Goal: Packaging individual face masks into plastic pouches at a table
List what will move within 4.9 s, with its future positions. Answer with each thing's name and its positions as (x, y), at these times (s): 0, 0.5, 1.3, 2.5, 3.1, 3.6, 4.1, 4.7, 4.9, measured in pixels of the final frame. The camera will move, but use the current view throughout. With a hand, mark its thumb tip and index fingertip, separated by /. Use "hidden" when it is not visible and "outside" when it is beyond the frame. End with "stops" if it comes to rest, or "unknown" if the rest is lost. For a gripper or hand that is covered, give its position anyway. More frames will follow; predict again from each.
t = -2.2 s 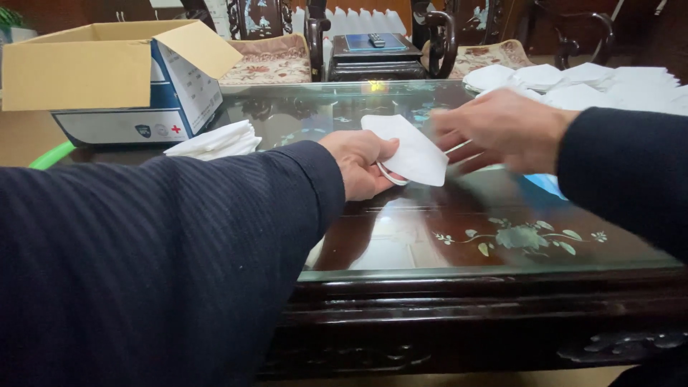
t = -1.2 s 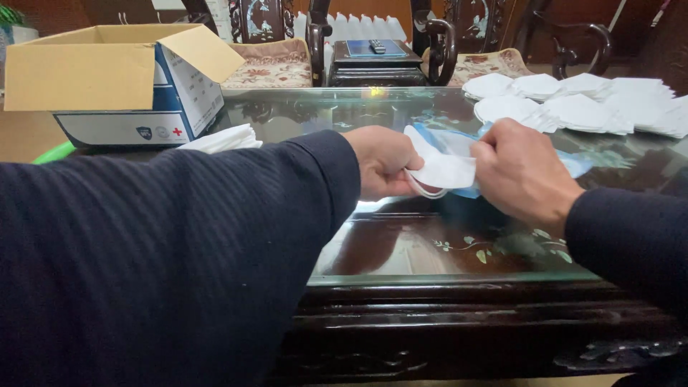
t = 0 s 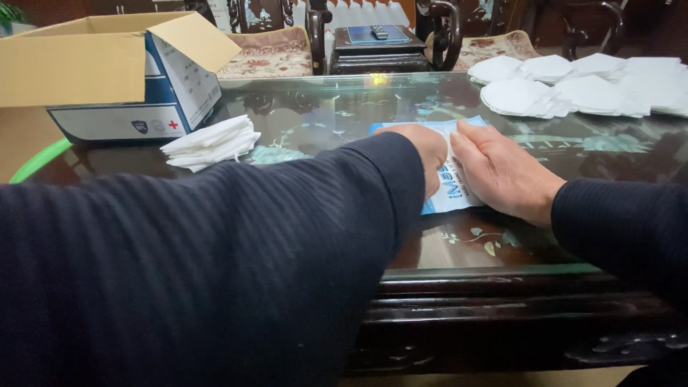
blue and white plastic pouch: (451, 172) (449, 173) (534, 157) (581, 158) stops
white folded face mask: hidden hidden hidden (221, 129) (240, 53) (401, 118) (399, 119) (400, 142) (399, 148)
left hand: (421, 190)/(417, 184) (422, 168)/(419, 168) (345, 160)/(352, 156) (217, 155)/(173, 150) (229, 65)/(216, 75) (398, 127)/(390, 135) (397, 145)/(391, 154) (365, 124)/(387, 135) (387, 120)/(390, 137)
right hand: (453, 131)/(467, 161) (448, 141)/(448, 168) (523, 158)/(539, 184) (570, 153)/(572, 142) (589, 118)/(617, 107) (408, 127)/(412, 138) (410, 144)/(407, 149) (415, 142)/(416, 143) (416, 141)/(424, 141)

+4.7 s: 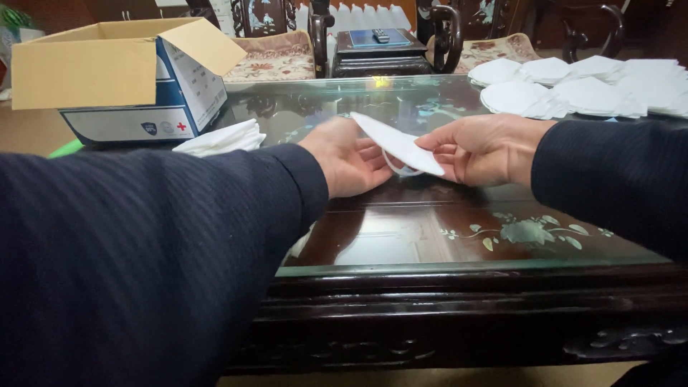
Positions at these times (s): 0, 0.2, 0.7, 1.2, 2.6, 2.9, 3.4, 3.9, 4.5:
blue and white plastic pouch: (574, 162) (574, 162) (551, 151) (500, 145) (463, 177) (461, 179) (492, 164) (573, 159) (575, 159)
white folded face mask: (400, 145) (398, 150) (398, 150) (450, 147) hidden hidden hidden hidden hidden
left hand: (365, 127)/(387, 138) (387, 123)/(390, 140) (387, 149)/(391, 148) (434, 140)/(439, 136) (472, 141)/(454, 150) (448, 141)/(431, 142) (372, 157)/(367, 149) (359, 143)/(361, 141) (219, 153)/(176, 142)
right hand: (414, 144)/(416, 146) (415, 144)/(423, 143) (525, 152)/(559, 144) (506, 130)/(510, 162) (449, 141)/(445, 137) (452, 146)/(439, 150) (479, 157)/(494, 171) (567, 151)/(573, 174) (566, 152)/(580, 179)

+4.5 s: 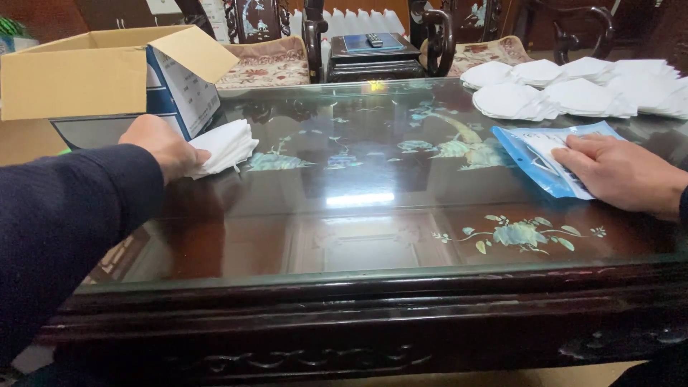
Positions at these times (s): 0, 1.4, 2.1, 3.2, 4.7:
blue and white plastic pouch: (564, 157) hidden (582, 123) (540, 152) (452, 172)
white folded face mask: (220, 141) (392, 136) (396, 140) (387, 153) hidden
left hand: (212, 158)/(169, 148) (389, 146)/(375, 157) (381, 152)/(377, 154) (376, 151)/(380, 145) (442, 192)/(439, 154)
right hand: (555, 151)/(571, 178) (399, 152)/(399, 158) (410, 146)/(401, 150) (521, 158)/(547, 156) (450, 133)/(451, 131)

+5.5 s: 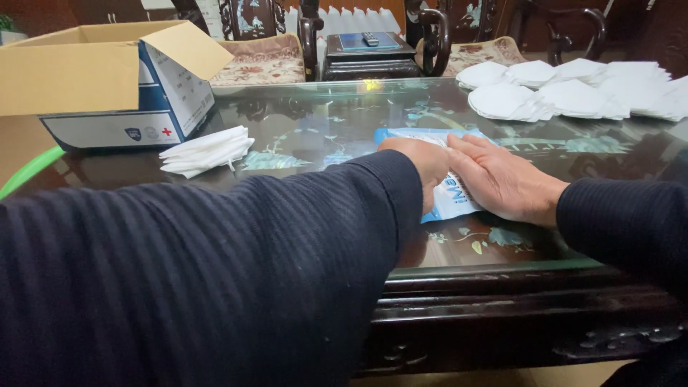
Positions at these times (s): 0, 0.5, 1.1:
blue and white plastic pouch: (450, 177) (466, 168) (554, 162)
left hand: (429, 186)/(419, 179) (343, 156)/(350, 176) (344, 157)/(357, 173)
right hand: (447, 148)/(432, 142) (456, 162)/(459, 153) (550, 156)/(553, 142)

